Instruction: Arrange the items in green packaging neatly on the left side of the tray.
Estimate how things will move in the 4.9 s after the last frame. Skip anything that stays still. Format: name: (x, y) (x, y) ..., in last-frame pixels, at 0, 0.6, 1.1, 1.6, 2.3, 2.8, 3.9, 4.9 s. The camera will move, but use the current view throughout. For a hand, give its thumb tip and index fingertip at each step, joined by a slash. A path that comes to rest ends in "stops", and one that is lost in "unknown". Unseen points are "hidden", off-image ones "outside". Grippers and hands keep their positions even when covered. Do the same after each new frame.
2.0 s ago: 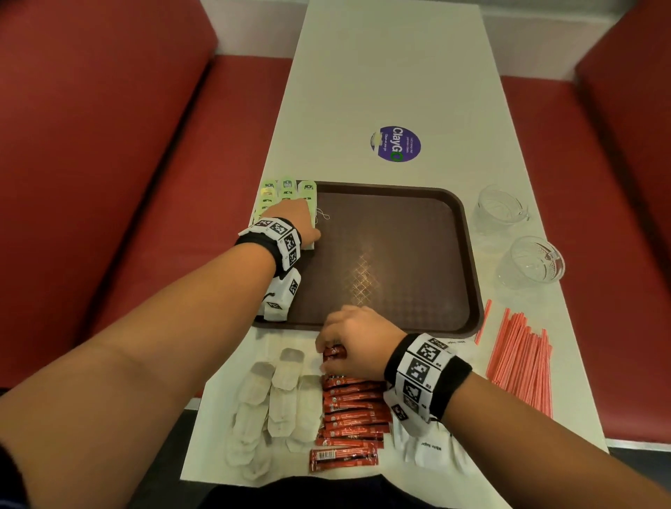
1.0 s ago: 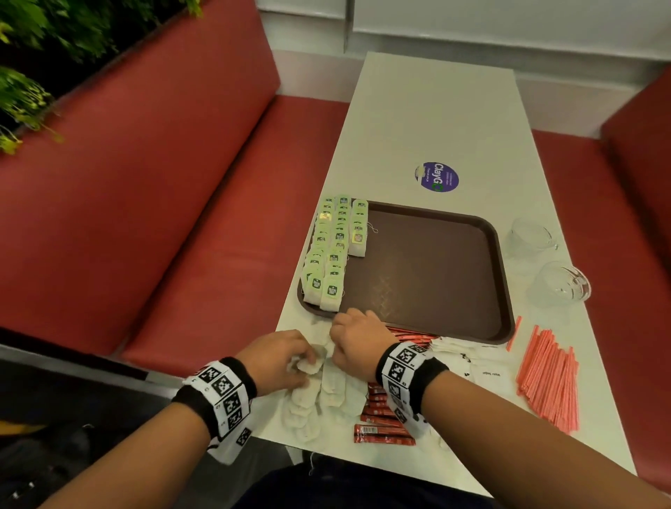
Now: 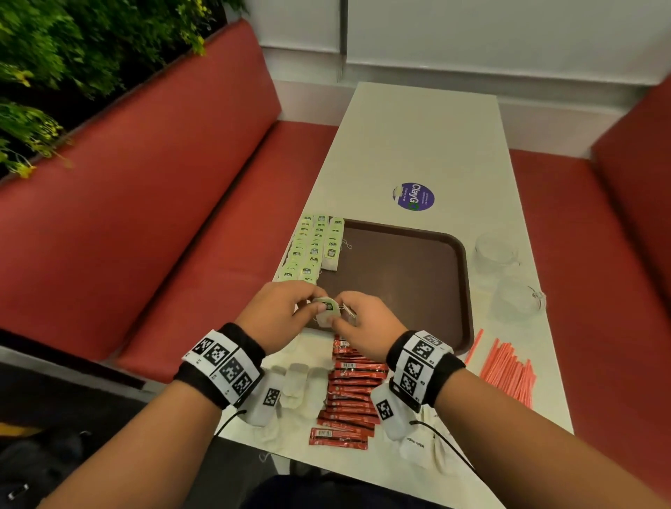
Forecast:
tea bag with green tag: (327, 311) (323, 260) (330, 263) hidden hidden hidden hidden hidden
tea bag with green tag: (348, 311) (365, 280) (349, 297) (357, 290) (336, 283) (327, 268) stops
left hand: (322, 306)/(328, 304) (319, 261)/(313, 253) (325, 260)/(317, 251) (337, 260)/(324, 259) (339, 275)/(339, 275) (331, 261)/(326, 260) (301, 323)/(304, 321) (282, 363)/(279, 347)
right hand: (330, 315)/(333, 317) (358, 281)/(361, 279) (345, 297)/(343, 296) (352, 288)/(352, 286) (333, 290)/(343, 272) (369, 336)/(368, 332) (321, 367)/(318, 360) (317, 379)/(318, 372)

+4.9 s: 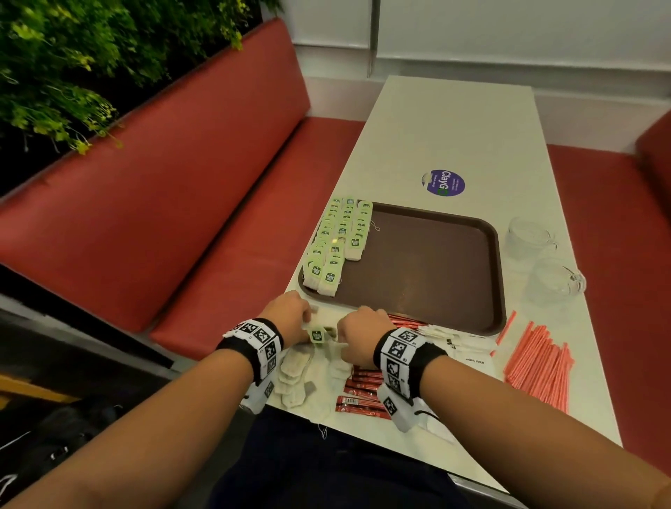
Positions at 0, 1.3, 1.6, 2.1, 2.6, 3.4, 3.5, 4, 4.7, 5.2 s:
tea bag with green tag: (317, 336) (350, 262) (354, 243) (355, 249) (356, 253) (356, 253) hidden hidden hidden hidden
tea bag with green tag: (332, 335) (370, 274) (383, 264) (386, 273) (385, 269) (363, 237) (352, 254) stops
left hand: (310, 333)/(307, 318) (352, 279)/(348, 270) (347, 241)/(344, 245) (352, 245)/(345, 236) (374, 240)/(359, 239) (363, 229)/(365, 228) (357, 243)/(358, 241) (367, 255)/(350, 243) (333, 301)/(321, 298) (331, 330)/(323, 324)
right hand: (344, 348)/(345, 342) (352, 274)/(351, 276) (369, 269)/(372, 263) (391, 267)/(384, 274) (383, 259)/(390, 262) (374, 267)/(385, 260) (373, 276)/(380, 272) (358, 311)/(365, 311) (338, 305)/(342, 295) (356, 294)/(350, 294)

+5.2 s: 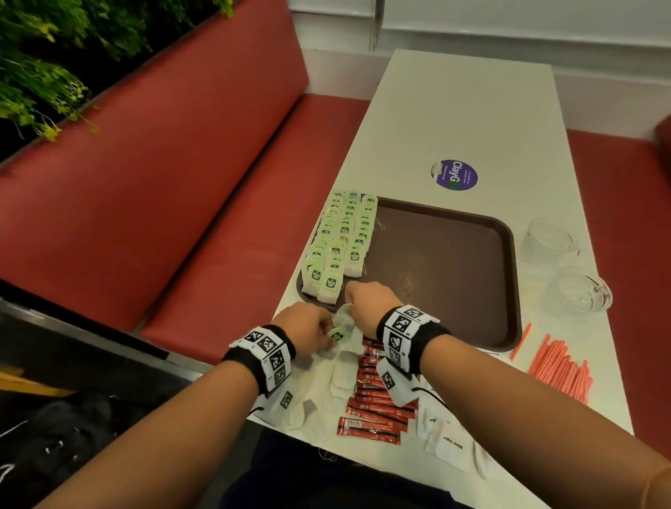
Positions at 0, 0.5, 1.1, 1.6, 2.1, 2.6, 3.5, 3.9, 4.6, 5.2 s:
tea bag with green tag: (337, 337) (339, 296) (365, 269) (354, 268) (357, 263) hidden hidden hidden hidden hidden
tea bag with green tag: (344, 314) (374, 294) (388, 278) (401, 271) (392, 274) (382, 265) (358, 278) (352, 282) stops
tea bag with green tag: hidden hidden hidden hidden hidden hidden (299, 368) (300, 368) (301, 368) (318, 344)
tea bag with green tag: hidden hidden hidden hidden hidden hidden (347, 365) hidden hidden (342, 346)
left hand: (333, 342)/(324, 336) (334, 294)/(335, 293) (360, 266)/(360, 266) (352, 266)/(347, 252) (365, 273)/(350, 262) (381, 257)/(381, 259) (367, 276)/(352, 264) (357, 280)/(350, 279) (297, 409)/(294, 374) (317, 361)/(314, 340)
right hand: (359, 305)/(353, 303) (374, 288)/(379, 296) (371, 280)/(376, 280) (397, 272)/(396, 269) (387, 275)/(386, 271) (374, 274)/(385, 255) (360, 335)/(363, 320) (341, 372)/(344, 353) (338, 379)/(333, 357) (353, 339)/(336, 335)

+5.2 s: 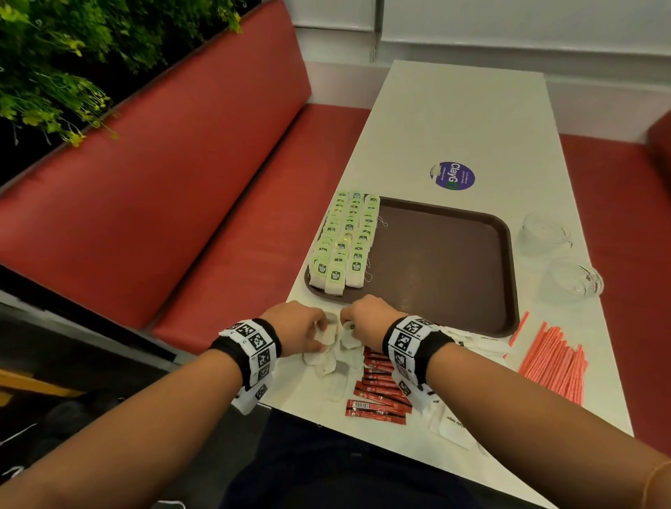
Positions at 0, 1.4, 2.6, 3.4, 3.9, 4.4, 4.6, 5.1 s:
tea bag with green tag: (326, 332) (357, 279) (364, 273) hidden hidden hidden hidden hidden
tea bag with green tag: (349, 334) (390, 278) (382, 267) (361, 271) stops
tea bag with green tag: hidden (328, 322) hidden hidden hidden (324, 328) (326, 324) (335, 298)
tea bag with green tag: hidden (354, 342) (354, 342) (354, 342) (354, 342) (348, 346) (343, 333) (359, 297)
left hand: (325, 347)/(323, 329) (355, 264)/(355, 267) (382, 259)/(381, 259) (367, 264)/(360, 255) (368, 268)/(357, 265) (328, 339)/(329, 320) (329, 332)/(330, 321) (335, 294)/(341, 294)
right hand: (359, 327)/(343, 324) (384, 289)/(388, 273) (376, 273)/(385, 258) (360, 324)/(361, 316) (357, 344)/(350, 331) (352, 356)/(344, 336) (346, 343)/(347, 335) (359, 305)/(366, 300)

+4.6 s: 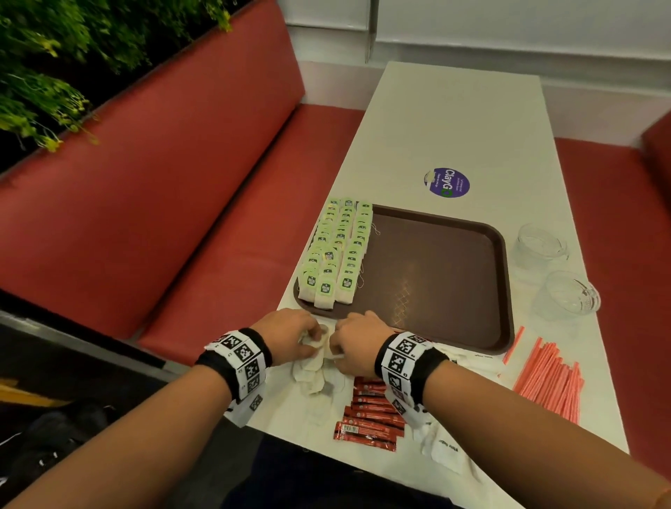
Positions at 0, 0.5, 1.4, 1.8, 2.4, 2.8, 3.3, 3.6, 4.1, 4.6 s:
tea bag with green tag: (315, 340) (323, 315) (343, 297) (346, 298) (348, 294) (349, 291) hidden hidden hidden hidden
tea bag with green tag: (332, 351) (348, 314) (396, 296) (396, 294) (389, 297) (362, 273) (349, 296) stops
left hand: (318, 350)/(319, 337) (324, 311)/(329, 311) (341, 292)/(342, 283) (347, 310)/(349, 295) (377, 276)/(375, 281) (357, 264)/(359, 268) (355, 292)/(347, 284) (356, 295)/(346, 290) (309, 366)/(314, 348) (304, 356)/(308, 346)
right hand: (335, 361)/(336, 352) (348, 323)/(356, 319) (391, 297)/(396, 300) (388, 292)/(389, 295) (381, 290)/(392, 284) (372, 300)/(384, 281) (360, 341)/(364, 334) (347, 362)/(348, 352) (332, 386)/(323, 369) (332, 371)/(325, 352)

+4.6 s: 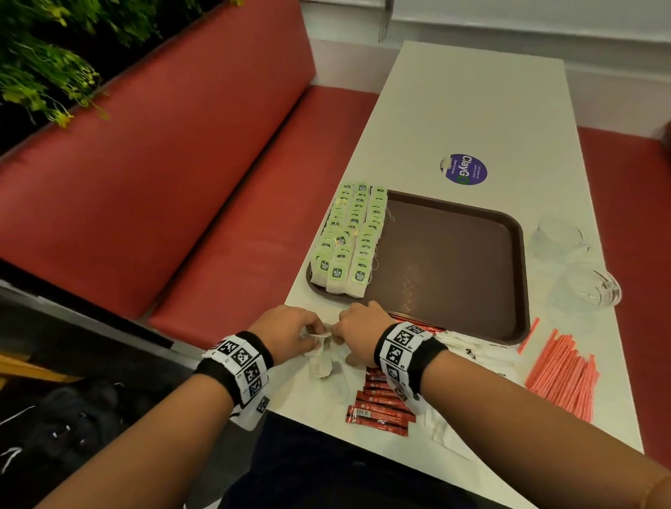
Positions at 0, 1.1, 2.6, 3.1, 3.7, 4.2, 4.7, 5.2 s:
tea bag with green tag: (318, 336) (330, 285) (361, 278) (357, 278) (335, 279) stops
tea bag with green tag: (335, 338) hidden (391, 290) (381, 275) (356, 279) stops
left hand: (317, 340)/(321, 330) (320, 278)/(326, 278) (367, 285)/(355, 277) (377, 273)/(374, 273) (329, 274)/(328, 261) (336, 286)/(336, 276) (313, 352)/(317, 340) (315, 376)/(313, 344)
right hand: (345, 356)/(337, 337) (356, 322)/(344, 314) (387, 292)/(393, 295) (378, 280)/(384, 272) (350, 290)/(366, 278) (354, 285)/(366, 275) (332, 343)/(332, 329) (322, 386)/(317, 367)

